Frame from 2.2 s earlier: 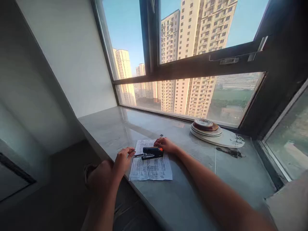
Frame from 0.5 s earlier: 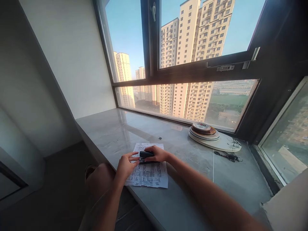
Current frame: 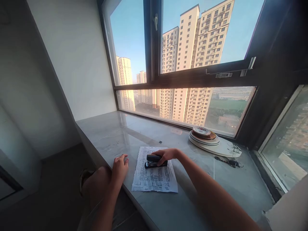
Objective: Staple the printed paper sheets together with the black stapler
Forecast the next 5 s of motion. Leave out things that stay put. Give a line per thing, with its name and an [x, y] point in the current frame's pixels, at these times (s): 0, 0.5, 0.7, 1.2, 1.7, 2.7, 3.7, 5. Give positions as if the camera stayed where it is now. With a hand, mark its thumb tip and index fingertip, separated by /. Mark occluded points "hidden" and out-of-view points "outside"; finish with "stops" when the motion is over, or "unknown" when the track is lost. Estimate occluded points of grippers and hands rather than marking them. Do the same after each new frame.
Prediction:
black stapler: [156, 161] [159, 167] [159, 167] [159, 167] [159, 167] [159, 167] [161, 145] [159, 148]
printed paper sheets: [155, 170] [155, 170] [155, 170] [155, 170] [155, 170] [155, 170] [149, 184] [152, 184]
left hand: [128, 158]/[129, 156] [127, 160]/[129, 158] [127, 160]/[129, 158] [126, 160]/[129, 158] [141, 155]/[145, 151] [142, 159]/[141, 154] [138, 158]/[139, 152] [139, 157]/[143, 158]
right hand: [159, 167]/[150, 161] [159, 147]/[159, 141] [154, 150]/[152, 144] [153, 152]/[151, 143] [150, 154]/[147, 146] [155, 154]/[153, 155] [165, 145]/[161, 140] [160, 144]/[157, 140]

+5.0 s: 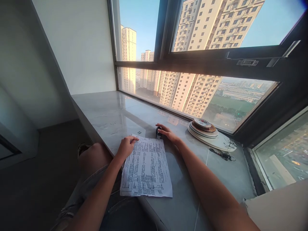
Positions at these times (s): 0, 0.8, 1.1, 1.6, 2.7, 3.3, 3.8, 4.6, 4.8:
black stapler: [159, 133] [158, 133] [158, 133] [158, 133] [161, 131] [155, 132] [151, 144] [143, 141] [144, 140]
printed paper sheets: [147, 166] [146, 166] [146, 166] [146, 166] [147, 166] [153, 160] [142, 154] stops
left hand: [135, 139]/[139, 140] [135, 139]/[139, 140] [136, 139]/[140, 140] [135, 140]/[139, 140] [135, 142]/[140, 140] [144, 152]/[148, 143] [137, 142]/[142, 136] [129, 132]/[132, 130] [136, 139]/[137, 135]
right hand: [158, 130]/[155, 126] [158, 133]/[155, 126] [158, 133]/[155, 126] [158, 133]/[155, 127] [162, 134]/[161, 128] [158, 134]/[159, 131] [156, 146]/[155, 140] [147, 144]/[147, 138] [150, 131]/[146, 135]

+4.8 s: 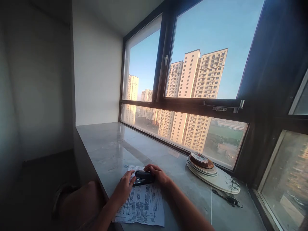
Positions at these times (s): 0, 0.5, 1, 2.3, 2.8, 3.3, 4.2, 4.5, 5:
black stapler: [143, 178] [143, 179] [143, 178] [140, 169] [146, 181] stops
small strip of staples: hidden hidden hidden hidden [129, 171] [139, 179] [155, 164] [156, 167] [156, 163]
small strip of staples: [139, 169] [139, 169] [139, 169] [139, 169] [139, 169] hidden hidden [124, 169] [123, 166]
left hand: [135, 177]/[137, 172] [135, 184]/[136, 174] [135, 179]/[133, 172] [124, 176]/[124, 171] [131, 172]/[131, 175] [141, 180]/[140, 186] [123, 168]/[128, 164] [123, 170]/[126, 169] [123, 167]/[125, 169]
right hand: [150, 168]/[145, 172] [151, 173]/[148, 173] [149, 171]/[146, 175] [146, 170]/[140, 168] [148, 184]/[146, 175] [141, 183]/[140, 180] [158, 167]/[156, 164] [156, 167]/[153, 169] [147, 190]/[146, 181]

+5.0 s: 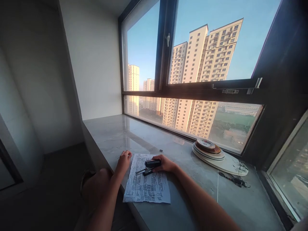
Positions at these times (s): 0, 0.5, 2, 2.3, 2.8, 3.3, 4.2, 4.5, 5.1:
black stapler: [152, 166] [153, 166] [154, 165] [155, 166] [155, 166] [156, 166] [153, 177] stops
small strip of staples: [130, 154] [136, 160] [139, 168] [139, 169] hidden hidden hidden hidden hidden
left hand: [130, 155]/[132, 156] [138, 160]/[138, 159] [144, 169]/[144, 164] [144, 170]/[145, 166] [138, 173]/[140, 169] [147, 169]/[148, 166] [135, 164]/[138, 166] [136, 164]/[139, 165] [137, 170]/[141, 166]
right hand: [155, 174]/[154, 167] [155, 173]/[154, 166] [154, 172]/[153, 166] [154, 172]/[153, 166] [154, 172]/[154, 166] [155, 174]/[153, 167] [161, 157]/[159, 151] [154, 160]/[150, 156] [153, 162]/[148, 157]

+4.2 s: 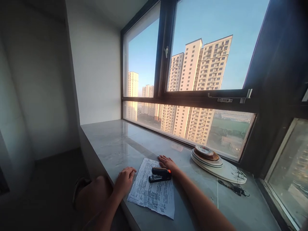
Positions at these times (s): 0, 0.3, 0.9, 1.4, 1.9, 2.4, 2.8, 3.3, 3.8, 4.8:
black stapler: [160, 175] [160, 175] [160, 175] [160, 175] [160, 175] [160, 175] [160, 175] [160, 175] [160, 175] [175, 167]
small strip of staples: hidden hidden hidden [148, 160] [147, 161] [146, 162] [137, 160] stops
left hand: [134, 171]/[137, 173] [135, 171]/[138, 171] [136, 178]/[139, 173] [139, 180]/[142, 175] [140, 165]/[146, 164] [144, 165]/[148, 162] [135, 163]/[139, 163] [139, 166]/[145, 166] [140, 176]/[142, 169] [141, 176]/[141, 170]
right hand: [160, 163]/[158, 158] [153, 167]/[148, 162] [152, 168]/[147, 163] [152, 168]/[148, 164] [151, 173]/[148, 169] [151, 173]/[148, 169] [151, 173]/[148, 168] [151, 173]/[148, 168] [155, 157]/[156, 160] [177, 169]/[172, 165]

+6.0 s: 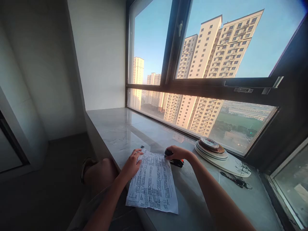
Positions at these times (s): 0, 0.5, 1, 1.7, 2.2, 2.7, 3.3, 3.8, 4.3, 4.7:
black stapler: [174, 158] [174, 160] [172, 160] [175, 157] [175, 154] [164, 150] [154, 159] [153, 159] [152, 158] [146, 154]
printed paper sheets: [153, 181] [153, 182] [153, 182] [153, 181] [154, 181] [158, 176] stops
left hand: [139, 160]/[144, 155] [138, 160]/[144, 156] [138, 160]/[144, 157] [138, 160]/[144, 158] [140, 161]/[144, 159] [144, 164]/[147, 157] [144, 166]/[145, 159] [146, 167]/[145, 158] [146, 167]/[145, 158] [134, 149]/[135, 149]
right hand: [167, 159]/[169, 157] [164, 149]/[164, 154] [161, 150]/[165, 157] [160, 154]/[160, 156] [172, 159]/[174, 156] [165, 152]/[165, 150] [159, 157]/[154, 154] [164, 158]/[155, 154] [155, 164]/[151, 158] [151, 159]/[143, 155]

